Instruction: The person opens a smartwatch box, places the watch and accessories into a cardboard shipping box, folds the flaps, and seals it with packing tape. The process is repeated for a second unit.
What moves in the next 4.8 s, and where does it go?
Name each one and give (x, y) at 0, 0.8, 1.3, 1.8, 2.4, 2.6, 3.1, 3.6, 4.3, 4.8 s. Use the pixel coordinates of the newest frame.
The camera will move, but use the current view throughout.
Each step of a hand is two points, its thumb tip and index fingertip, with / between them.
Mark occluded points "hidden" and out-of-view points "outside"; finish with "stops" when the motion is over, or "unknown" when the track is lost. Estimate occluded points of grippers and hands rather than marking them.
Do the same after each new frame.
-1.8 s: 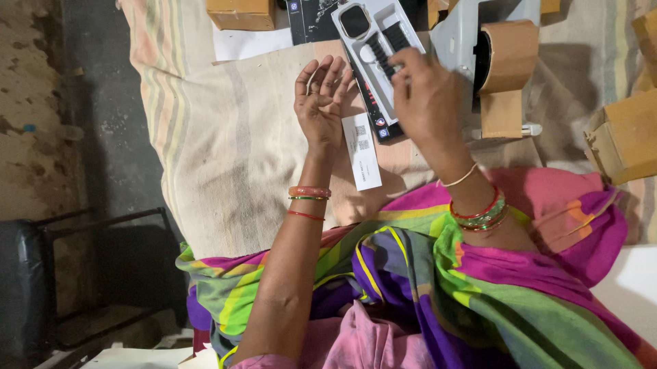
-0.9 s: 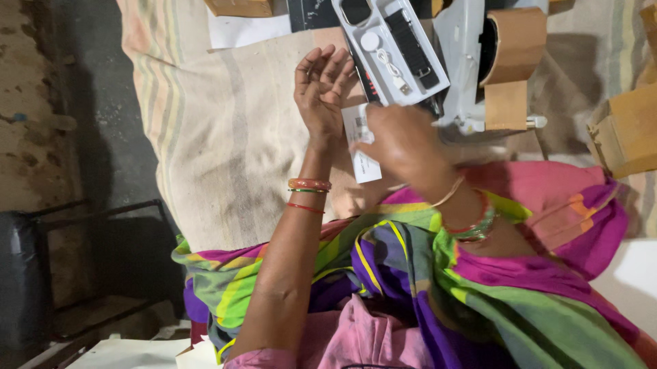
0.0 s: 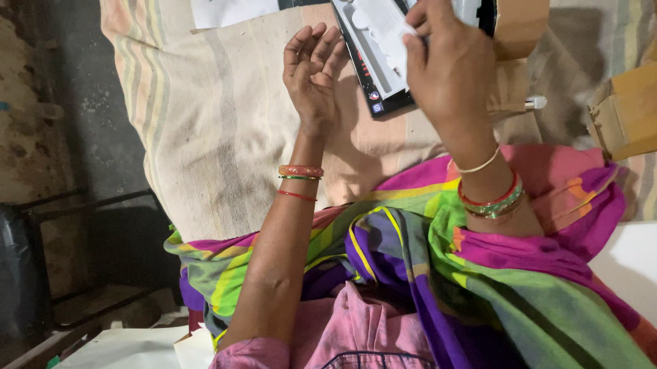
black watch strap: hidden hidden hidden (381, 32) (330, 40) (329, 41) (342, 50) hidden hidden hidden
white folded leaflet: (387, 31) (403, 23) (383, 31) (356, 38) (307, 52) (305, 53) (316, 58) hidden hidden hidden
white smartwatch tray: (378, 46) (378, 46) (378, 46) (364, 42) (306, 46) (307, 50) (324, 54) (324, 92) hidden hidden
black ULTRA smartwatch box: (378, 97) (378, 97) (378, 97) (378, 97) (381, 47) (377, 46) (388, 37) (343, 46) (345, 61) (348, 39)
left hand: (313, 60)/(310, 29) (328, 60)/(317, 35) (329, 59)/(319, 35) (344, 46)/(332, 33) (283, 60)/(285, 45) (283, 58)/(283, 42) (297, 60)/(303, 45) (312, 47)/(320, 40) (326, 54)/(322, 39) (333, 57)/(316, 36)
right hand: (410, 35)/(416, 22) (420, 13)/outside (399, 29)/outside (405, 37)/outside (373, 91)/(400, 20) (368, 97)/(396, 14) (373, 62)/(400, 6) (335, 91)/(362, 25) (335, 109)/(367, 20) (363, 51)/(379, 7)

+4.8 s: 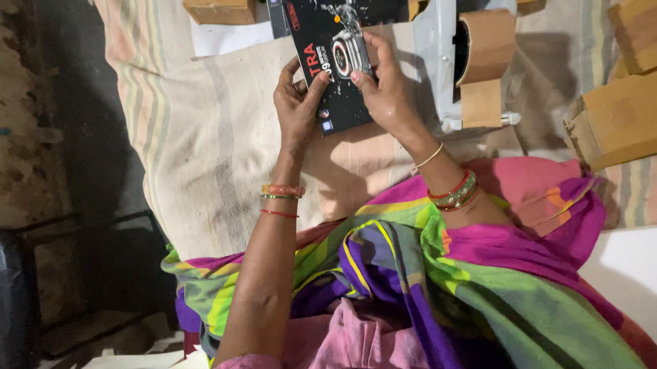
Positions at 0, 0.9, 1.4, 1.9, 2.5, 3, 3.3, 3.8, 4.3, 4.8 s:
black ULTRA smartwatch box: (335, 64) outside outside outside outside outside outside outside (438, 14) (440, 32)
brown cardboard shipping box: hidden outside outside outside (303, 3) (309, 3) (277, 27) (275, 56) stops
left hand: (324, 76)/(307, 56) outside outside outside (356, 82)/(317, 36) (367, 75)/(372, 43) (351, 30)/(338, 29) (346, 20)/(343, 3) (341, 27)/(338, 21) (341, 56)/(342, 32)
right hand: (351, 71)/(365, 30) outside outside outside outside outside outside outside outside (466, 41)/(498, 20)

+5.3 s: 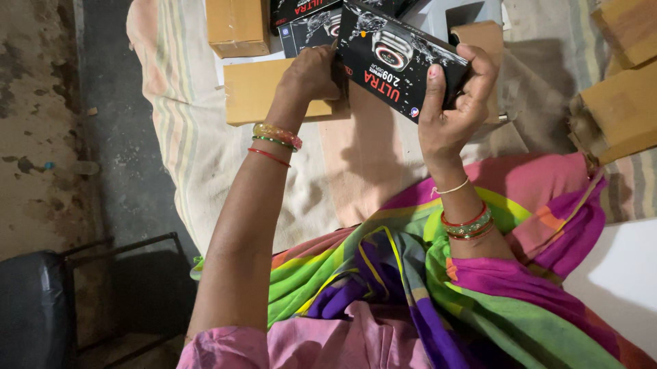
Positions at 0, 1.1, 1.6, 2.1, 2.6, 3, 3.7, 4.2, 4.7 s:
black ULTRA smartwatch box: (398, 62) (419, 64) (464, 47) (409, 67) (397, 83) (397, 85) (394, 86) (391, 89) (386, 88)
brown cardboard shipping box: (277, 91) (281, 88) (292, 83) (282, 84) (278, 80) (277, 82) (277, 81) (276, 82) (271, 87)
left hand: (335, 89)/(332, 60) (349, 89)/(344, 59) (352, 121)/(361, 70) (345, 97)/(344, 59) (342, 120)/(336, 45) (340, 126)/(337, 46) (337, 129)/(344, 49) (329, 135)/(344, 56) (307, 130)/(330, 36)
right hand: (436, 67)/(462, 51) (462, 52)/(491, 37) (552, 28)/(589, 18) (453, 52)/(484, 35) (433, 66)/(455, 47) (430, 67)/(447, 43) (426, 66)/(446, 33) (424, 69)/(444, 29) (420, 66)/(457, 28)

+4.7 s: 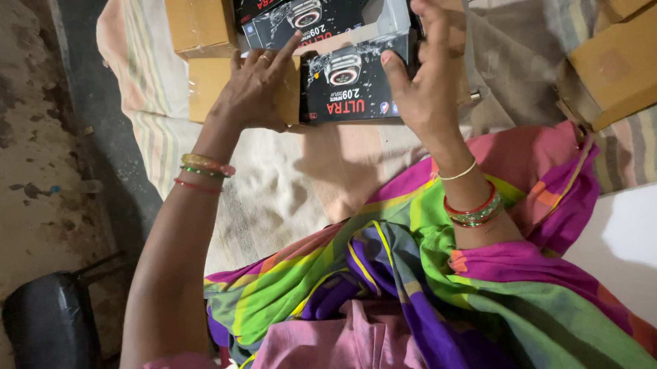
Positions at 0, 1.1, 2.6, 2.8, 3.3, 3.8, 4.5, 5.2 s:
black ULTRA smartwatch box: (355, 80) (441, 51) hidden (260, 31) (246, 65) (267, 55) (298, 62) (297, 35)
brown cardboard shipping box: (242, 91) (306, 68) (311, 79) (308, 86) (298, 61) (305, 63) stops
left hand: (288, 130)/(295, 30) (360, 96)/(324, 7) (343, 69)/(246, 4) (316, 96)/(263, 29) (314, 132)/(304, 70) (319, 124)/(284, 37) (340, 112)/(262, 3) (356, 55)/outside
right hand: (388, 52)/(421, 5) (512, 39)/outside unknown

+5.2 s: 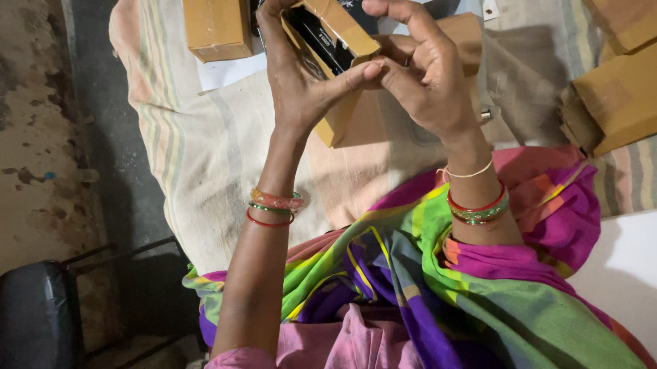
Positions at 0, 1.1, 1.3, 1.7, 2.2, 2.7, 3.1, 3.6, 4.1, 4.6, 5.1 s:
black ULTRA smartwatch box: (323, 39) (373, 27) (371, 23) hidden hidden hidden hidden hidden hidden hidden hidden
brown cardboard shipping box: (333, 70) (366, 56) stops
left hand: (379, 63)/outside (317, 11)/outside (304, 2)/(320, 0) (322, 3)/(330, 10) (332, 30)/(327, 8) (332, 34)/(330, 14) (356, 53)/(331, 21) (349, 33)/(333, 16) (352, 40)/(336, 13) (356, 41)/(331, 13) (355, 44)/outside
right hand: (373, 62)/(374, 14) (417, 16)/(413, 18) (412, 10)/(412, 17) (415, 16)/(419, 23) (416, 17)/(402, 13) (409, 36)/(392, 21) (380, 32)/(395, 26) (369, 38)/(393, 33) (368, 44)/(392, 21) (366, 45)/(392, 22) (363, 46)/(388, 20)

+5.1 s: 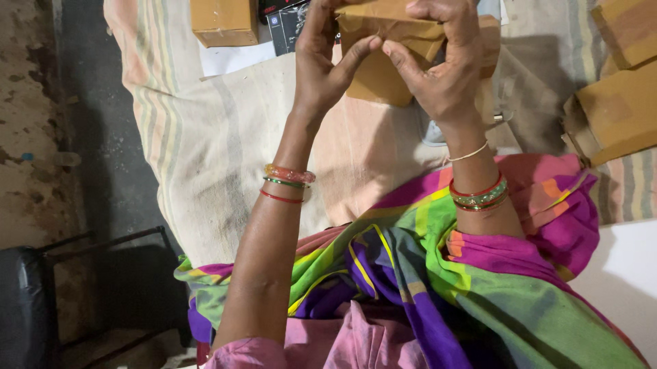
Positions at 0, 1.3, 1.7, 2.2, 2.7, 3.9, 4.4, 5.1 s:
brown cardboard shipping box: (388, 51) (338, 92) (338, 90) (335, 90) (337, 90) (328, 106) (326, 104) (334, 99)
left hand: (380, 41)/outside (292, 96)/(292, 95) (294, 96)/(294, 93) (292, 95)/(293, 92) (295, 92)/(292, 92) (278, 158)/(286, 116) (283, 124)/(253, 95) (328, 98)/(268, 77)
right hand: (389, 43)/(419, 19) (332, 101)/(362, 56) (356, 83)/(406, 42) (373, 93)/(397, 58) (377, 88)/(394, 58) (396, 97)/(391, 69) (385, 104)/(381, 62) (381, 100)/(381, 63)

